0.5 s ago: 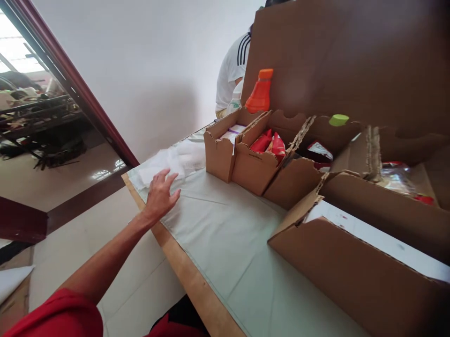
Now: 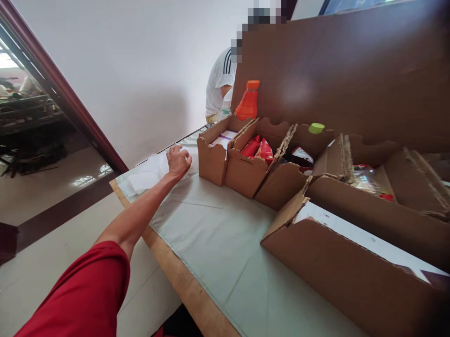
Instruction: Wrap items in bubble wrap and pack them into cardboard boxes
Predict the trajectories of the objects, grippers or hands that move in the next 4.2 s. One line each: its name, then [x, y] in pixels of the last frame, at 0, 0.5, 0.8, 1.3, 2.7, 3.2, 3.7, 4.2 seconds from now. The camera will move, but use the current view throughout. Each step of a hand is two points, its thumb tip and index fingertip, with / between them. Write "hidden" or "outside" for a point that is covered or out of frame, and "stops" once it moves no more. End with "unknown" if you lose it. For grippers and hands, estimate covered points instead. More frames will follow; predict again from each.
short bubble wrap sheet: [184, 155] [239, 267] [276, 308] [288, 317] outside outside outside outside
left hand: [189, 156]/[189, 157] [222, 271]/[220, 272] outside [247, 314]/[261, 297] [279, 300]/[277, 282] [258, 303]/[261, 277] [273, 327]/[289, 323] [257, 301]/[264, 288]

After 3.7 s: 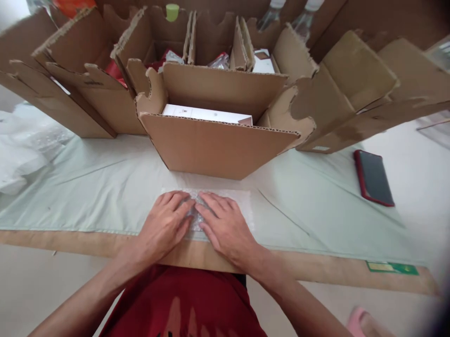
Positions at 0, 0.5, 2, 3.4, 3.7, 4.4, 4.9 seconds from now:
short bubble wrap sheet: [207, 212] [213, 209] [199, 210] [155, 218] [153, 217] [145, 204] [142, 207]
left hand: [186, 212]/[195, 203] [172, 206]/[176, 194] [180, 221]/[188, 213] [131, 252]/[149, 226] [144, 249]/[154, 236] [134, 231]/[128, 208] [133, 238]/[134, 221]
right hand: [209, 217]/[202, 203] [254, 202]/[252, 191] [219, 226]/[206, 217] [175, 249]/[172, 234] [177, 240]/[172, 233] [164, 233]/[155, 223] [158, 219]/[150, 220]

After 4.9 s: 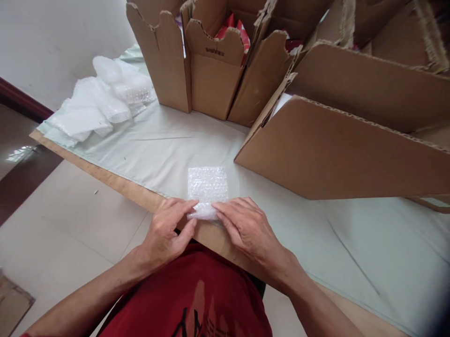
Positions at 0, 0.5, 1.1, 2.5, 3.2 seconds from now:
cardboard bin with white product box: [348, 131] [348, 131] [348, 131] [348, 131] [338, 142]
short bubble wrap sheet: [207, 192] [207, 184] [235, 221] [425, 158] hidden
left hand: [192, 217]/[199, 203] [186, 199]/[185, 184] [229, 227]/[237, 210] [247, 228]/[265, 225] [274, 152]/[263, 123]
right hand: [220, 210]/[210, 206] [215, 201]/[209, 196] [240, 234]/[254, 199] [428, 155]/[413, 168] [378, 199]/[387, 190]

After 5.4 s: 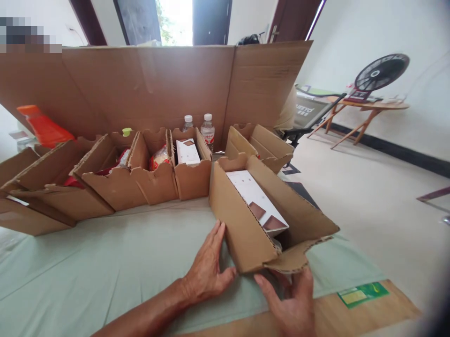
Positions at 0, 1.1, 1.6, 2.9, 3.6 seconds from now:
cardboard bin with white product box: [262, 213] [230, 160] stops
cardboard bin with white product box: [191, 163] [191, 163] [191, 163] [191, 163] [152, 203]
left hand: [229, 268]/[222, 222] [223, 275]/[235, 256] [223, 275]/[235, 259] [161, 291]/[155, 253] [118, 244]/[104, 222]

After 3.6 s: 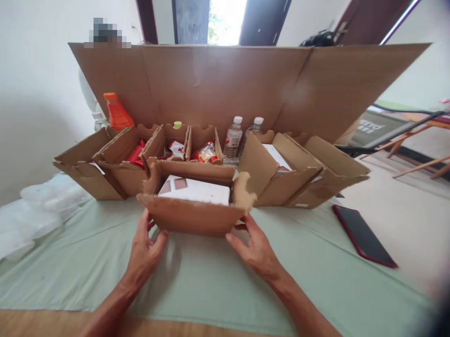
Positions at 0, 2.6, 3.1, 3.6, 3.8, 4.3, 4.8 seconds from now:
cardboard bin with white product box: [197, 198] [175, 193] stops
long bubble wrap strip: hidden hidden [48, 193] [98, 240] [153, 257] [183, 270] [179, 270]
left hand: [166, 229]/[155, 206] [70, 174]/[66, 166] [54, 184]/[48, 180] [73, 238]/[88, 243] [129, 260]/[138, 262] [114, 258]/[136, 255] [143, 259]/[140, 239]

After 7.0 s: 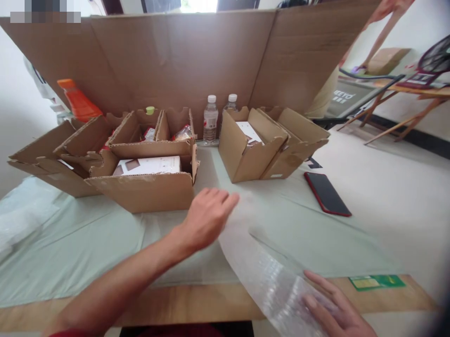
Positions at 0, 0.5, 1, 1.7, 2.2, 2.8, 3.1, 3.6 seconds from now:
long bubble wrap strip: [264, 271] [238, 260] [229, 235] [217, 214] [217, 208] [218, 224] [215, 220] [215, 225]
left hand: [221, 204]/[231, 200] [219, 247]/[222, 230] [226, 212]/[225, 200] [208, 259]/[218, 243] [207, 235]/[209, 212] [204, 251]/[209, 241] [203, 248]/[205, 235] [203, 242]/[207, 232]

